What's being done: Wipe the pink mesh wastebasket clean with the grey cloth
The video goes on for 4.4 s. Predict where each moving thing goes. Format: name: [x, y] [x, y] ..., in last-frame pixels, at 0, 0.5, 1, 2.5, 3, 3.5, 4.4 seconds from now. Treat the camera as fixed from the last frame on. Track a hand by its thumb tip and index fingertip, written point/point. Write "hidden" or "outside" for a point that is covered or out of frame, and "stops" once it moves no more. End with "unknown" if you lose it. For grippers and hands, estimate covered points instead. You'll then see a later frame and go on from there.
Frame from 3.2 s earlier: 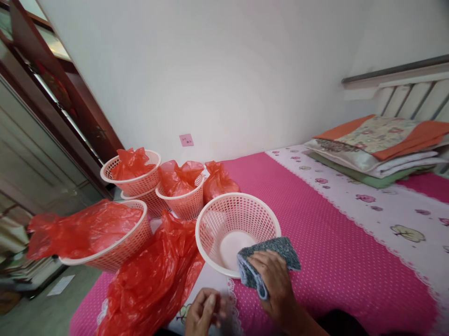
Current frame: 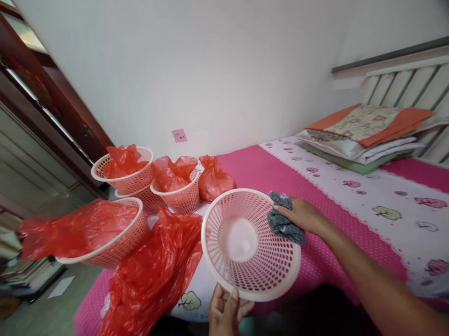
grey cloth: [284, 219] [296, 241] hidden [240, 248] [200, 245] [231, 267] [293, 242]
pink mesh wastebasket: [250, 244] [247, 240] [244, 234] [237, 225] [240, 225] [240, 223] [238, 234]
left hand: [237, 287]/[232, 271] [236, 281]/[232, 267] [235, 272]/[231, 257] [231, 289]/[225, 268] [229, 286]/[222, 276] [211, 269]/[214, 263] [225, 272]/[225, 268]
right hand: [272, 205]/[277, 207] [292, 225]/[292, 234] unknown

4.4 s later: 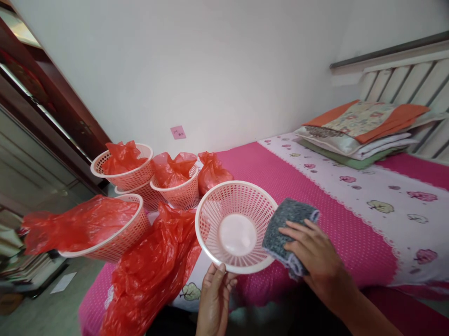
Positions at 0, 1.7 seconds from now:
grey cloth: [289, 233] [295, 283]
pink mesh wastebasket: [237, 227] [240, 241]
left hand: [225, 263]/[224, 259] [219, 272]/[219, 273]
right hand: [298, 256]/[283, 253] [280, 248]/[279, 259]

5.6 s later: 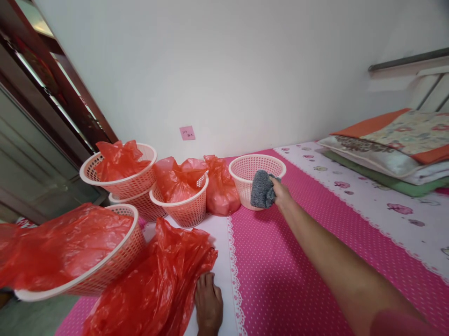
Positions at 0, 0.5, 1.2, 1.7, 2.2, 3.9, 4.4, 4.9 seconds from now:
grey cloth: [262, 189] [269, 205] [285, 318] [286, 322] [278, 311] [280, 311] [280, 312] [288, 325]
pink mesh wastebasket: [182, 203] [182, 203] [182, 203] [182, 203] [182, 203] hidden [227, 250] [231, 302]
filled red plastic bag: [179, 180] [179, 180] [179, 180] [179, 180] [179, 180] hidden [239, 229] [243, 289]
left hand: [210, 285]/[214, 275] [210, 284]/[215, 276] [213, 292]/[215, 276] outside unknown
right hand: [268, 176]/[269, 177] [268, 186]/[271, 191] [287, 300]/[285, 295] [286, 301]/[285, 292] [280, 289]/[277, 286] [282, 291]/[280, 285] [283, 292]/[279, 286] [285, 295]/[279, 286]

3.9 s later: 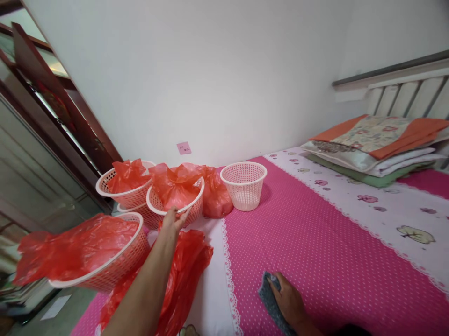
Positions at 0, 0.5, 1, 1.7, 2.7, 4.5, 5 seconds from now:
grey cloth: [271, 299] [271, 302] [280, 317] [279, 317] [285, 295] outside outside
pink mesh wastebasket: hidden [214, 238] [220, 282] [217, 269] [218, 274] [218, 281] [218, 281]
filled red plastic bag: hidden [220, 218] [227, 265] [224, 254] [224, 253] [214, 263] [219, 264]
right hand: [271, 279]/[270, 276] [271, 279]/[269, 277] [271, 281]/[268, 276] [274, 284]/[272, 283] [285, 262]/[283, 266] [213, 223]/[213, 218] [218, 220]/[219, 222]

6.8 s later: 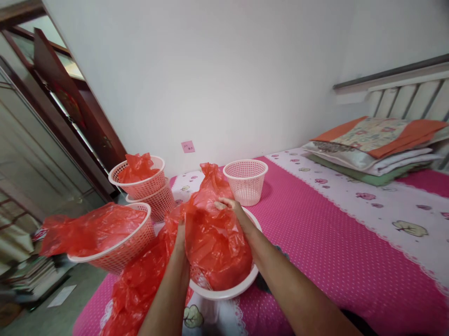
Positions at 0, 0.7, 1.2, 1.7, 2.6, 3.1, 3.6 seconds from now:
right hand: [214, 205]/[214, 207] [229, 195]/[225, 196] [209, 232]/[204, 205] [236, 195]/[233, 197] [227, 195]/[230, 203] [234, 195]/[232, 200] [221, 203]/[225, 211]

